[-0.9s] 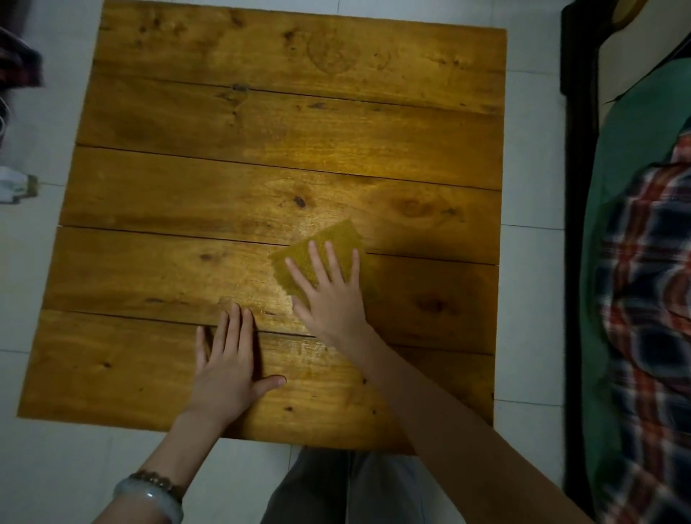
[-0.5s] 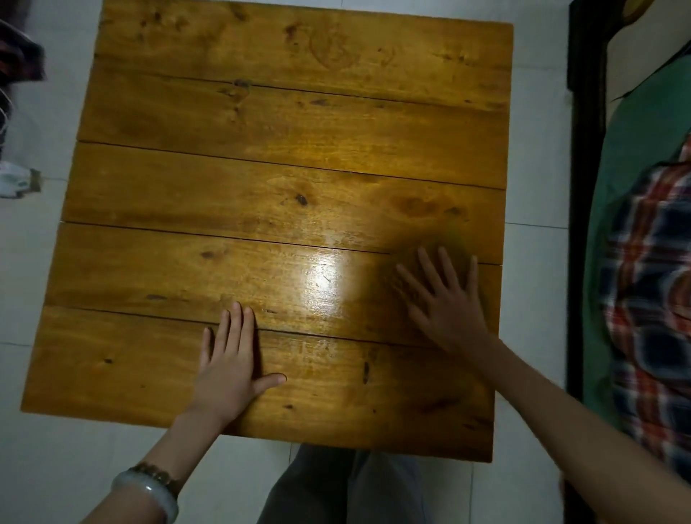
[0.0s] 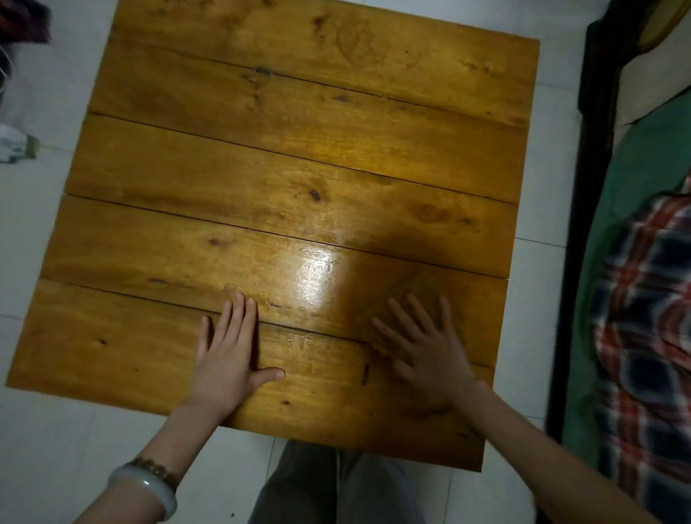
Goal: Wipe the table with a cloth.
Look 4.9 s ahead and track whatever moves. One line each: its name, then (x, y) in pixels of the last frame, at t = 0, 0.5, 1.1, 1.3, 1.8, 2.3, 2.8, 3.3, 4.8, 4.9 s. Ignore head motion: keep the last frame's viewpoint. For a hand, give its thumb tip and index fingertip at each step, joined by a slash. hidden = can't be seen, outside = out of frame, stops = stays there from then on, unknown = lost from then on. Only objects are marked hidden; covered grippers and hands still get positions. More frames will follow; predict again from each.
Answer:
yellow cloth: (411, 317) (285, 284) (260, 289) (355, 351) (310, 341) (438, 235) (264, 239) (443, 234) (321, 380) (343, 380)
left hand: (288, 373)/(249, 298) (280, 379)/(231, 305) (250, 397)/(198, 329) (238, 412)/(193, 334) (256, 398)/(210, 324) (275, 383)/(221, 306) stops
right hand: (386, 354)/(373, 313) (277, 329)/(257, 292) (245, 334)/(228, 297) (332, 398)/(304, 360) (288, 385)/(271, 343) (399, 232)/(417, 200) (235, 275)/(225, 238) (410, 237)/(420, 205) (299, 426)/(287, 380) (327, 422)/(313, 380)

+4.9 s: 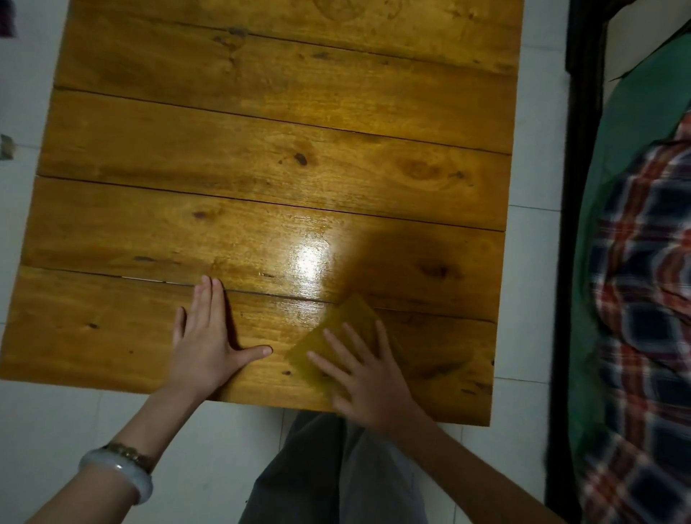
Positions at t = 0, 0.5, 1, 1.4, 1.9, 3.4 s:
yellow cloth: (344, 346) (394, 248) (339, 266) (341, 266) (406, 179) (469, 18)
left hand: (274, 351)/(215, 277) (275, 351)/(215, 277) (293, 270)/(267, 242) (312, 243)/(288, 239) (369, 168)/(363, 161) (444, 38)/outside
right hand: (331, 389)/(313, 348) (353, 249)/(377, 218) (380, 269)/(392, 256) (381, 253)/(382, 252) (445, 166)/(450, 159) (476, 41)/(489, 28)

